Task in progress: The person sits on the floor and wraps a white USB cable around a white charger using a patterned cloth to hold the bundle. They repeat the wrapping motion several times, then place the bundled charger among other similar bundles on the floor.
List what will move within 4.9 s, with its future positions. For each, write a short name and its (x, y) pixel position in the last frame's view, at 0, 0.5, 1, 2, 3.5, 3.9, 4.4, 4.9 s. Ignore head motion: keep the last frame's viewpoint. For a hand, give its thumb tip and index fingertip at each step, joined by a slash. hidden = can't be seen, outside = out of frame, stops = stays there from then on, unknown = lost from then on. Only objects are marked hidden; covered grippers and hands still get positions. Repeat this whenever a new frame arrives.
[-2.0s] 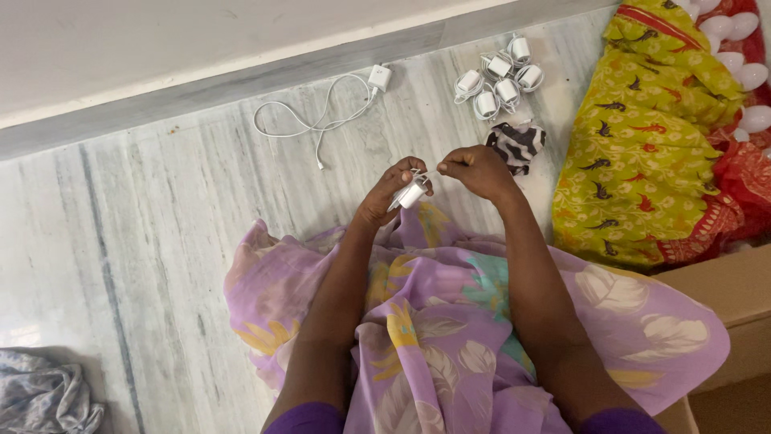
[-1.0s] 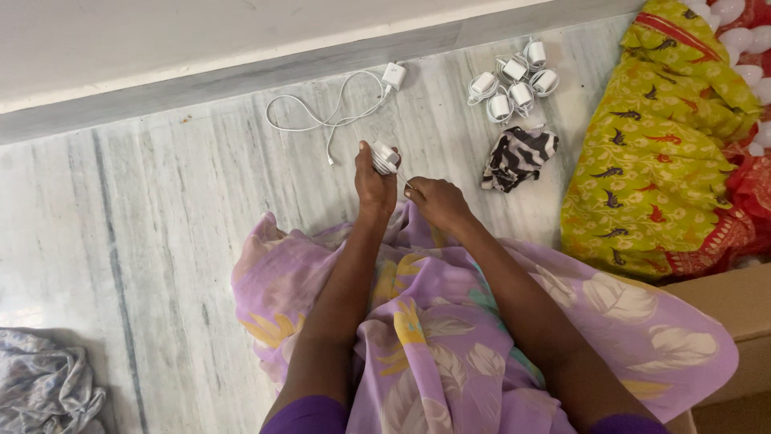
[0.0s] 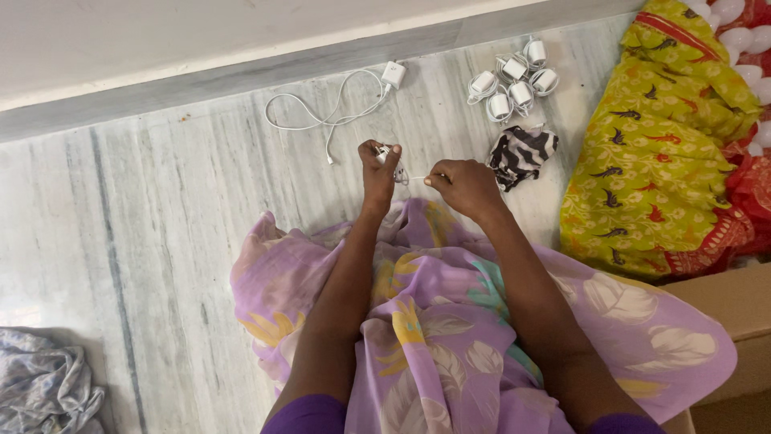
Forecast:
white charger with coiled cable: (387, 158) (412, 182) (421, 189) (397, 163) (410, 150) (426, 155) stops
left hand: (397, 145)/(381, 144) (417, 157)/(422, 160) (422, 167)/(435, 168) (371, 145)/(389, 146) (410, 153)/(404, 136) (436, 166)/(421, 135) (423, 157)/(423, 140) (422, 155)/(424, 142)
right hand: (426, 180)/(434, 180) (440, 170)/(450, 168) (440, 173)/(447, 170) (419, 183)/(413, 178) (442, 163)/(442, 147) (441, 154)/(439, 135) (444, 152)/(437, 138) (437, 167)/(438, 140)

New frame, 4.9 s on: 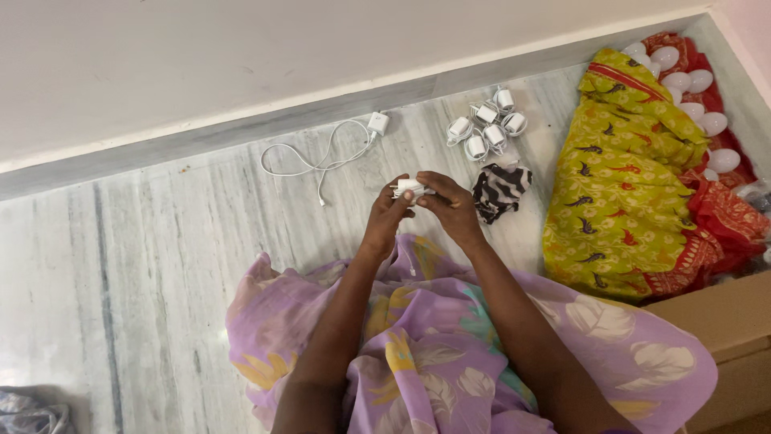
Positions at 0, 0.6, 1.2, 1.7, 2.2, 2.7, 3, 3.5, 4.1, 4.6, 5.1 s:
white charger with coiled cable: (410, 189) (413, 188) (414, 188) (417, 188) (421, 187) (424, 188) (410, 188) (397, 191) (392, 197) (391, 200) (352, 187)
left hand: (406, 192)/(407, 180) (415, 200)/(401, 176) (403, 191)/(399, 183) (408, 197)/(394, 178) (414, 201)/(390, 175) (410, 200)/(404, 179) (405, 194)/(398, 176) (389, 187)/(390, 173) (389, 188)/(394, 179) (385, 193)/(396, 179) (347, 178)/(341, 170)
right hand: (420, 202)/(420, 178) (421, 198)/(422, 173) (421, 202)/(423, 176) (426, 194)/(421, 172) (428, 200)/(425, 173) (418, 208)/(429, 174) (411, 209)/(417, 176) (404, 215)/(402, 184) (398, 225)/(402, 201) (446, 175)/(441, 170) (417, 236)/(417, 235)

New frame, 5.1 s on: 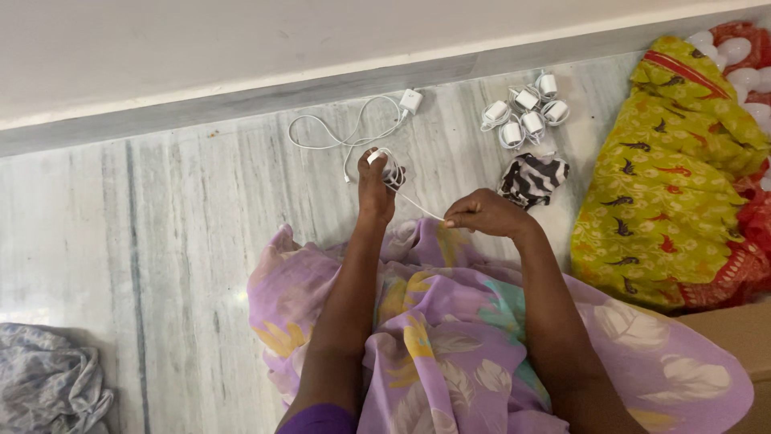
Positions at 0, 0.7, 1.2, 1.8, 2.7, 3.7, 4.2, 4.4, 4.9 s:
white charger with coiled cable: (387, 168) (405, 182) (398, 221) (396, 231) (394, 194) (425, 221) (434, 226) (431, 228) (424, 219)
left hand: (382, 158)/(376, 149) (407, 171)/(407, 158) (405, 206)/(392, 196) (386, 203)/(389, 203) (405, 190)/(385, 173) (433, 219)/(443, 204) (428, 225)/(450, 212) (422, 221)/(449, 207) (431, 209)/(438, 201)
right hand: (448, 224)/(447, 223) (473, 234)/(475, 231) (453, 334)/(452, 322) (476, 305)/(483, 296) (493, 232)/(495, 226) (483, 206)/(488, 203) (465, 203)/(470, 201) (450, 208)/(454, 210) (445, 213)/(443, 220)

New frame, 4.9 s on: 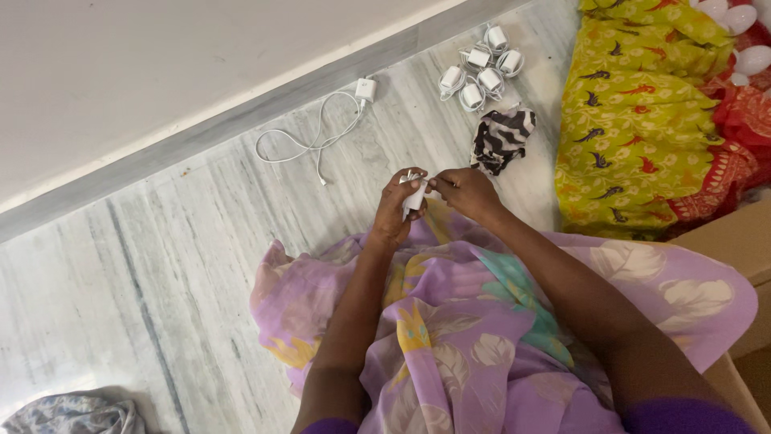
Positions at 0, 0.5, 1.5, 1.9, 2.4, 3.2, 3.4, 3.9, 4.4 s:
white charger with coiled cable: (413, 194) (395, 182) (391, 182) (397, 180) (411, 180) (413, 181) (415, 182) (422, 186) (425, 198)
left hand: (416, 183)/(422, 173) (377, 170)/(395, 165) (364, 172)/(376, 164) (385, 178)/(380, 164) (404, 180)/(398, 170) (412, 186)/(403, 169) (419, 189)/(405, 168) (419, 195)/(411, 178) (411, 190)/(403, 171)
right hand: (432, 182)/(433, 189) (425, 199)/(419, 200) (424, 198)/(416, 194) (437, 179)/(429, 175) (431, 181)/(431, 172) (435, 185)/(430, 180) (433, 189)/(429, 182) (436, 177)/(431, 166) (434, 190)/(426, 181)

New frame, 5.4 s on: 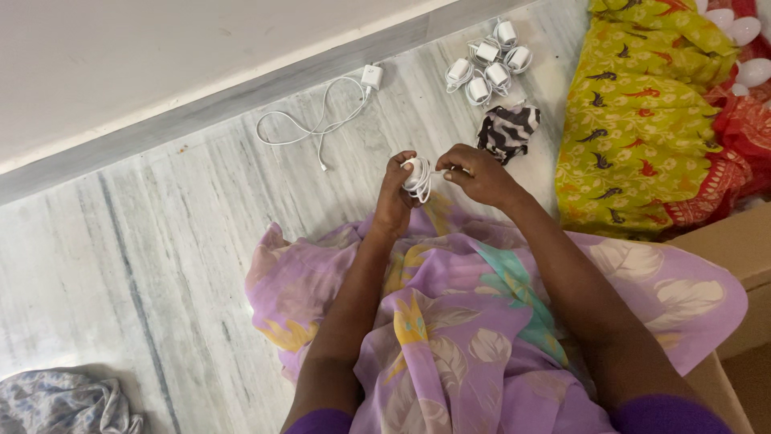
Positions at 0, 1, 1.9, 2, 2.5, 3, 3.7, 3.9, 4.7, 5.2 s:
white charger with coiled cable: (417, 177) (425, 171) (425, 166) (425, 165) (413, 164) (400, 166) (423, 167) (432, 164) (437, 170) (434, 175)
left hand: (407, 162)/(412, 153) (404, 166)/(423, 152) (433, 175)/(419, 153) (430, 174)/(415, 153) (419, 169)/(401, 150) (390, 162)/(391, 154) (405, 166)/(416, 160) (416, 169)/(417, 160) (425, 173)/(424, 162) (414, 164)/(414, 158)
right hand: (445, 177)/(438, 166) (425, 187)/(427, 153) (428, 177)/(438, 153) (428, 177)/(438, 153) (434, 170)/(438, 162) (437, 169)/(437, 159) (428, 182)/(427, 148) (439, 174)/(436, 140) (434, 188)/(428, 153) (433, 183)/(437, 150)

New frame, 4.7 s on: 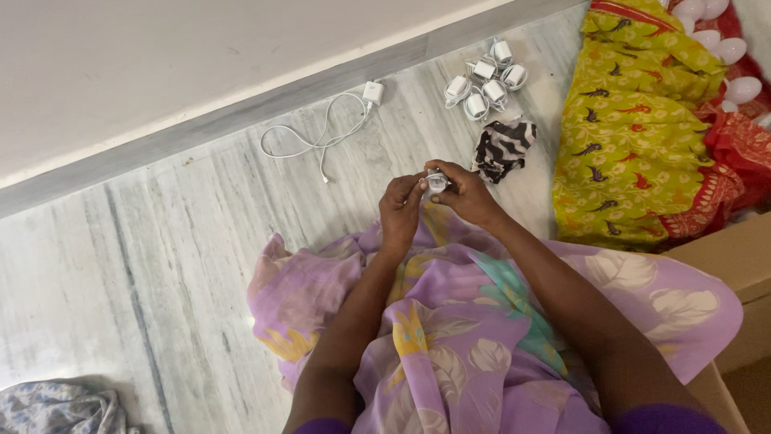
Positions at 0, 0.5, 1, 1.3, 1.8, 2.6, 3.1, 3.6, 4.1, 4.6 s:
white charger with coiled cable: (436, 182) (433, 187) (455, 177) (473, 165) (473, 161) (475, 157) (459, 151) (446, 141) (441, 144) (451, 117)
white charger with loose cable: (330, 143) (330, 143) (330, 143) (330, 143) (330, 143) (330, 143) (330, 143) (330, 143) (330, 143) (344, 156)
left hand: (424, 184)/(423, 174) (413, 176)/(413, 170) (350, 171)/(337, 164) (349, 180)/(332, 173) (354, 189)/(336, 182) (363, 189)/(338, 181) (364, 189)/(337, 182) (364, 190)/(337, 183) (356, 197)/(343, 175) (355, 201)/(354, 196)
right hand: (433, 200)/(428, 165) (432, 195)/(436, 163) (452, 167)/(454, 165) (471, 154)/(474, 154) (469, 152)/(474, 153) (470, 154)/(482, 146) (462, 160)/(471, 174) (446, 186)/(442, 163) (438, 178)/(437, 164) (451, 153)/(459, 122)

